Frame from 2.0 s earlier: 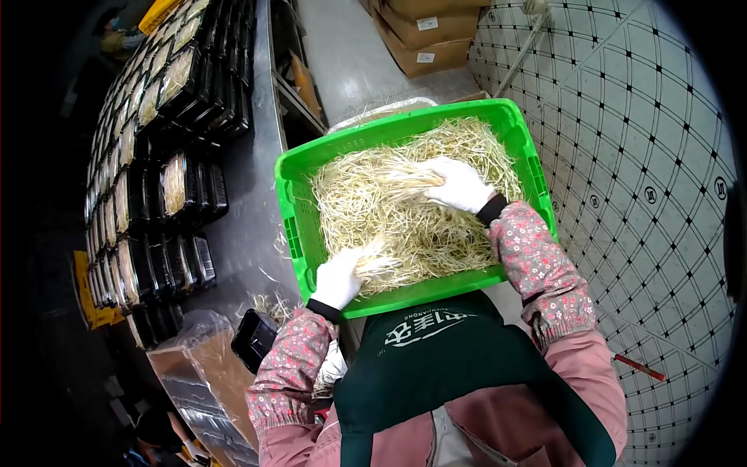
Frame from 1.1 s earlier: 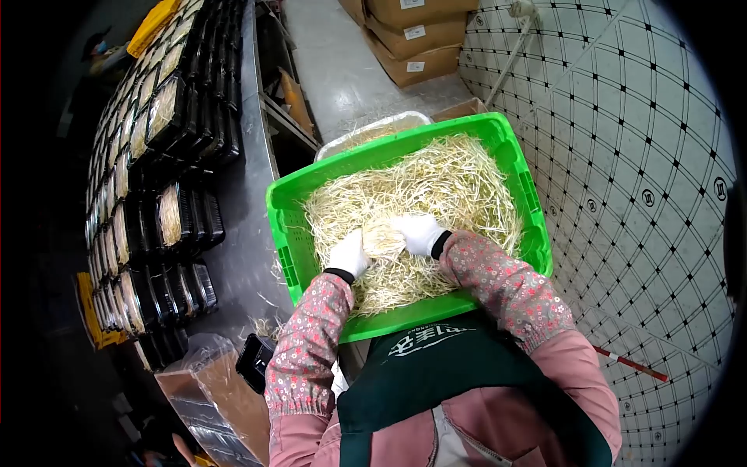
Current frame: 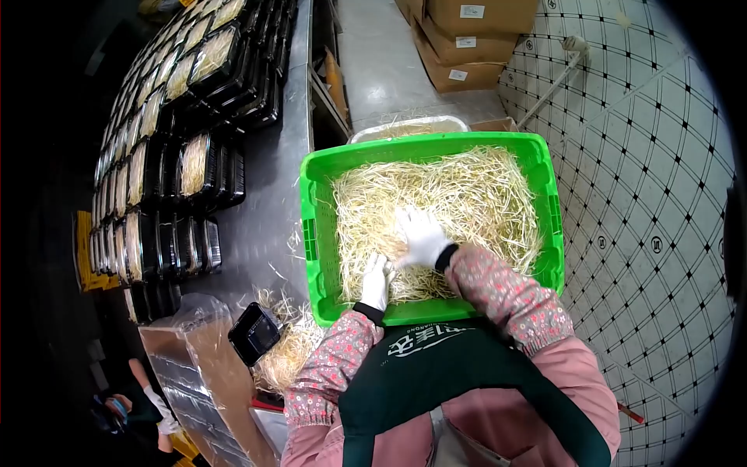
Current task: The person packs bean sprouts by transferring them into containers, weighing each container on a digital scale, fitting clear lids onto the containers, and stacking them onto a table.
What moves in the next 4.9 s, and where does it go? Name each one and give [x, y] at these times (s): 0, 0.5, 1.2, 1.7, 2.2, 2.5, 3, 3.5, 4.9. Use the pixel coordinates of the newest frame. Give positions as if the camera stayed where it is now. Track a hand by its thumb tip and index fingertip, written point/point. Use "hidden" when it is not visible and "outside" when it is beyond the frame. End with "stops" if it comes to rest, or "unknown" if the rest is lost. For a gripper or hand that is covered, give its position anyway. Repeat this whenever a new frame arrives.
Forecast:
black plastic tray: [254, 333] [254, 333] [257, 327] [230, 393] [276, 434] stops
large bunch of bean sprouts: [394, 243] [415, 196] [408, 192] [269, 345] [277, 437] [283, 434] [279, 431] stops
left hand: [381, 257]/[374, 251] [258, 302]/[243, 294] [249, 354]/[250, 357] [233, 409]/[210, 414] [278, 448]/[266, 452] [281, 449]/[262, 450] [281, 448]/[265, 447] outside [300, 377]/[252, 370]
right hand: [397, 270]/[400, 210] [420, 217]/[425, 173] [418, 218]/[411, 190] [282, 355]/[271, 342] [275, 442]/[264, 446] [292, 444]/[269, 441] [263, 425]/[262, 422] [260, 457]/[257, 454] [295, 364]/[248, 352]

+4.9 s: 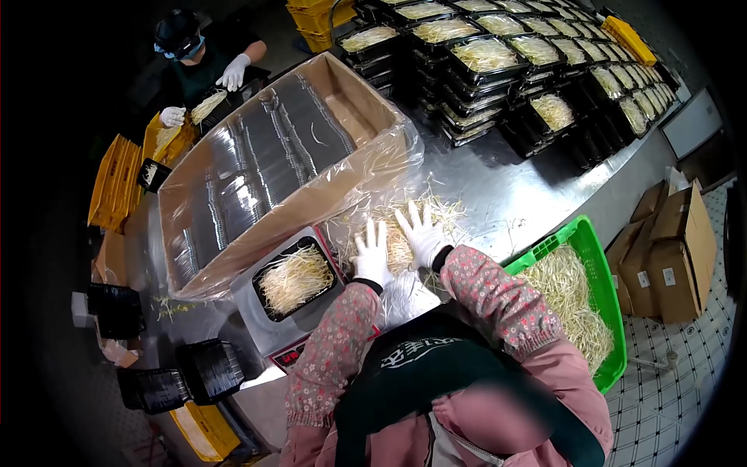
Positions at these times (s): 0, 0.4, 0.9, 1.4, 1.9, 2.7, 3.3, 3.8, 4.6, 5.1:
black plastic tray: [295, 279] [295, 279] [295, 279] [295, 279] [295, 279] [295, 279] [295, 279] [295, 279] [294, 279] [281, 291]
large bunch of bean sprouts: [295, 279] [295, 279] [295, 279] [295, 279] [295, 279] [295, 279] [295, 279] [295, 279] [300, 279] [282, 292]
loose heap of bean sprouts: [397, 243] [405, 230] [415, 229] [415, 209] [418, 235] [392, 244] [378, 257] [263, 360] stops
left hand: [394, 280]/[378, 222] [384, 254]/[377, 246] [408, 274]/[401, 246] [411, 243]/[390, 199] [387, 257]/[392, 241] [409, 311]/[408, 294] [357, 354]/[357, 336] [234, 300]/[229, 283] [288, 292]/[279, 269] [218, 298]/[213, 281]
right hand: [413, 270]/[400, 212] [424, 228]/[425, 216] [425, 225]/[420, 195] [433, 229]/[418, 191] [446, 186]/[448, 173] [404, 224]/[407, 207] [406, 199]/[402, 186] [289, 260]/[283, 245] [331, 254]/[331, 245] [411, 229]/[411, 217]

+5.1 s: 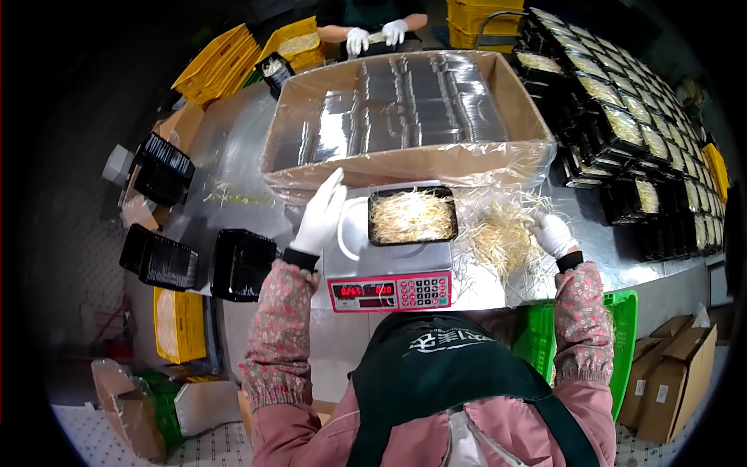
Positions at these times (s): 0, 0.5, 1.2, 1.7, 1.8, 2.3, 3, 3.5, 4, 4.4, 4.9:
clear plastic lid: hidden hidden hidden hidden hidden hidden [423, 109] [418, 214] [412, 217] [414, 220] [409, 210]
large bunch of bean sprouts: [412, 217] [428, 217] [428, 215] [418, 214] [418, 214] [417, 215] [415, 216] [415, 216] [412, 219] [413, 221] [409, 213]
left hand: [342, 190]/[341, 173] [429, 223]/[423, 194] [430, 222]/[421, 192] [395, 243]/[374, 191] [420, 237]/[404, 188] [426, 228]/[416, 202] [324, 196]/[332, 180] [382, 225]/[366, 199] [375, 201]/[378, 199] [371, 215]/[372, 210] [374, 237]/[373, 241]
right hand: [528, 226]/[530, 217] [505, 201]/[507, 181] [457, 210]/[460, 210] [481, 204]/[485, 177] [429, 208]/[432, 182] [406, 214]/[413, 192] [459, 115]/[459, 110] [453, 209]/[448, 187] [437, 190]/[439, 196] [448, 200]/[457, 206] [448, 229]/[459, 231]

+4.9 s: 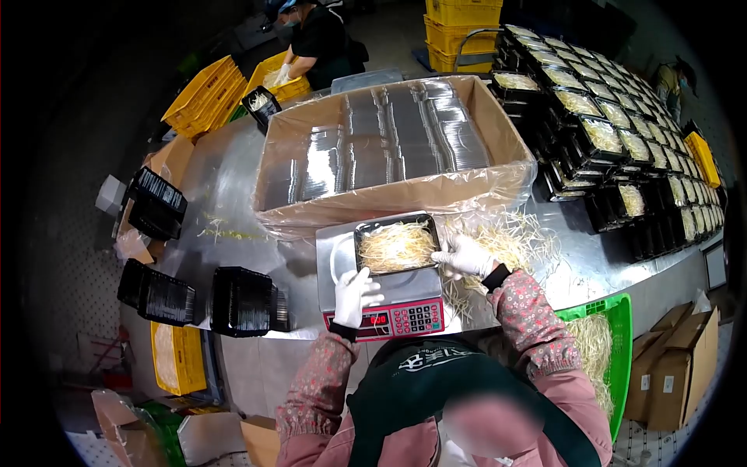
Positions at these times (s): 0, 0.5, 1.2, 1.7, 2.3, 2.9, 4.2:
black plastic tray: [397, 245] [396, 246] [604, 229] [638, 191] stops
clear plastic lid: [397, 244] [396, 245] [606, 228] [640, 189] stops
black plastic tray: hidden hidden hidden hidden [248, 299] [240, 300] [512, 237]
large bunch of bean sprouts: [397, 246] [387, 255] [605, 229] [639, 190] stops
left hand: [365, 271]/[365, 274] [387, 263]/[404, 275] [470, 265]/[470, 234] [478, 262]/[480, 250] [278, 292]/[248, 292] [247, 308]/[244, 304] [499, 249]/[506, 245]
right hand: [435, 258]/[446, 259] [369, 237]/[372, 213] [614, 249]/[610, 247] [645, 197]/[642, 202] [584, 269]/[584, 263] [381, 298]/[378, 265] [473, 353]/[476, 334]

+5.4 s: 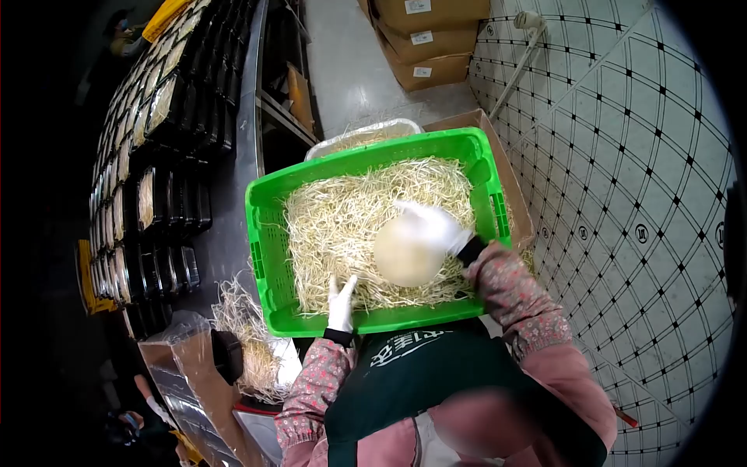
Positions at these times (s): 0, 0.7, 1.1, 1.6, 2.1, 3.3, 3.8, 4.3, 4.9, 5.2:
large bunch of bean sprouts: hidden hidden hidden hidden hidden hidden [328, 249] [351, 251] [348, 257] [312, 265]
left hand: [352, 276]/[338, 271] [373, 290]/[377, 265] [327, 306]/[329, 290] [337, 308]/[345, 283] [355, 288]/[362, 273] [312, 268]/[311, 257] [317, 261]/[317, 243] [314, 267]/[313, 260] [330, 253]/[325, 247] [315, 278]/[311, 264]
right hand: [401, 232]/[399, 203] [445, 275]/[437, 249] [406, 285]/[393, 265] [369, 275]/[354, 240] [413, 265]/[410, 244] [394, 246]/[402, 231] [332, 271]/[338, 230] [405, 241]/[415, 213] [356, 259]/[374, 238] [304, 257]/[311, 227]

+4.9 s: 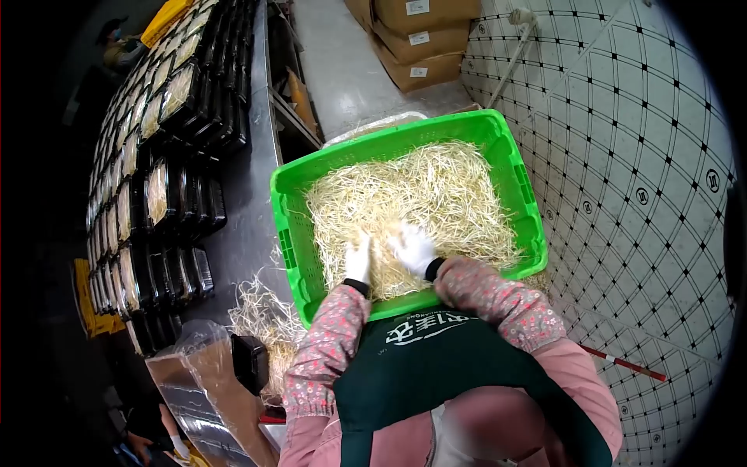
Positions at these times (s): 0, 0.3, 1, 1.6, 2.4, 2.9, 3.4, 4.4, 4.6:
large bunch of bean sprouts: [382, 239] [356, 241] [369, 203] [381, 210] [395, 213] [427, 198] [406, 221] [402, 204] [368, 223]
left hand: [363, 237]/[355, 233] [359, 256]/[350, 244] [362, 238]/[350, 188] [366, 258]/[371, 228] [387, 229]/[373, 205] [399, 234]/[419, 202] [397, 244]/[393, 236] [242, 381]/[253, 383] [251, 381]/[256, 379]
right hand: [392, 239]/[405, 219] [351, 231]/[352, 204] [397, 218]/[366, 173] [392, 200]/[390, 175] [419, 210]/[415, 196] [444, 201]/[440, 179] [411, 251]/[419, 193] [414, 215]/[404, 177] [390, 238]/[368, 194]

